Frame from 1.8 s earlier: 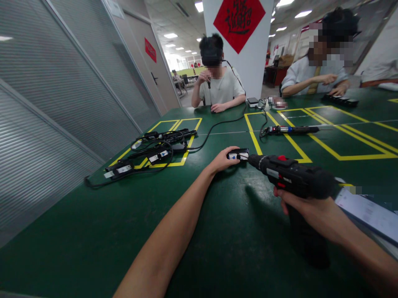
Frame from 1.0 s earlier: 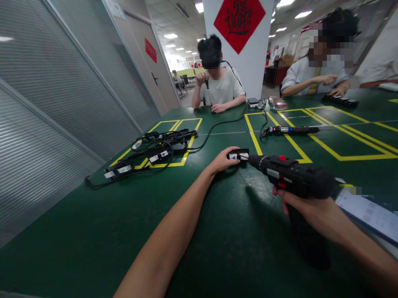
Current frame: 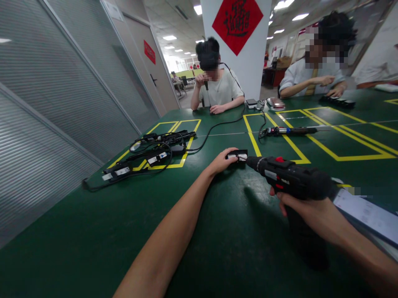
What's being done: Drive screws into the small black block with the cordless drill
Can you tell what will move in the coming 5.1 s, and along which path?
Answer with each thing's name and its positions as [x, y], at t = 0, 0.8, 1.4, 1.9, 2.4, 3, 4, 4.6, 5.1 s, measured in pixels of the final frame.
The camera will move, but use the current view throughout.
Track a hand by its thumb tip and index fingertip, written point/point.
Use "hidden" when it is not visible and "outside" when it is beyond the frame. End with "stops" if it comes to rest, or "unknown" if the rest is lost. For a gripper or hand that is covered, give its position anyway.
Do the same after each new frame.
right hand: [277, 193]/[275, 198] [278, 194]/[274, 195] [279, 192]/[275, 194] [278, 193]/[273, 194] [278, 192]/[275, 196] [278, 192]/[277, 201] [278, 192]/[277, 199] [277, 191]/[275, 197] [277, 191]/[281, 206]

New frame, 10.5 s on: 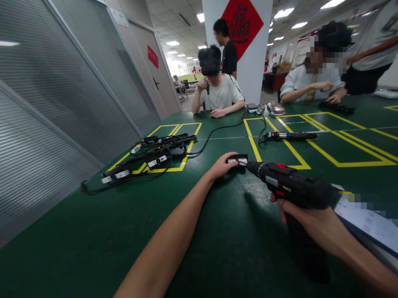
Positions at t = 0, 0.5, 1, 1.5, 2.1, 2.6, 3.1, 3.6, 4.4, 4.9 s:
right hand: [280, 199]/[276, 204] [278, 199]/[281, 213] [279, 197]/[275, 202] [278, 198]/[275, 205] [277, 198]/[277, 209] [276, 199]/[283, 216] [278, 198]/[282, 216] [277, 199]/[283, 217] [273, 201]/[278, 212] [274, 200]/[283, 218]

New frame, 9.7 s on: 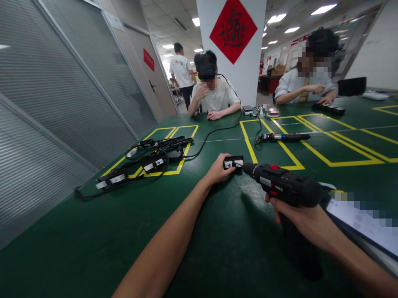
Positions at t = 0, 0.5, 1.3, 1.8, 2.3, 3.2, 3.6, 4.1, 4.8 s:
right hand: [271, 198]/[270, 206] [271, 199]/[272, 210] [272, 197]/[269, 204] [272, 198]/[277, 215] [271, 197]/[278, 215] [272, 197]/[275, 213] stops

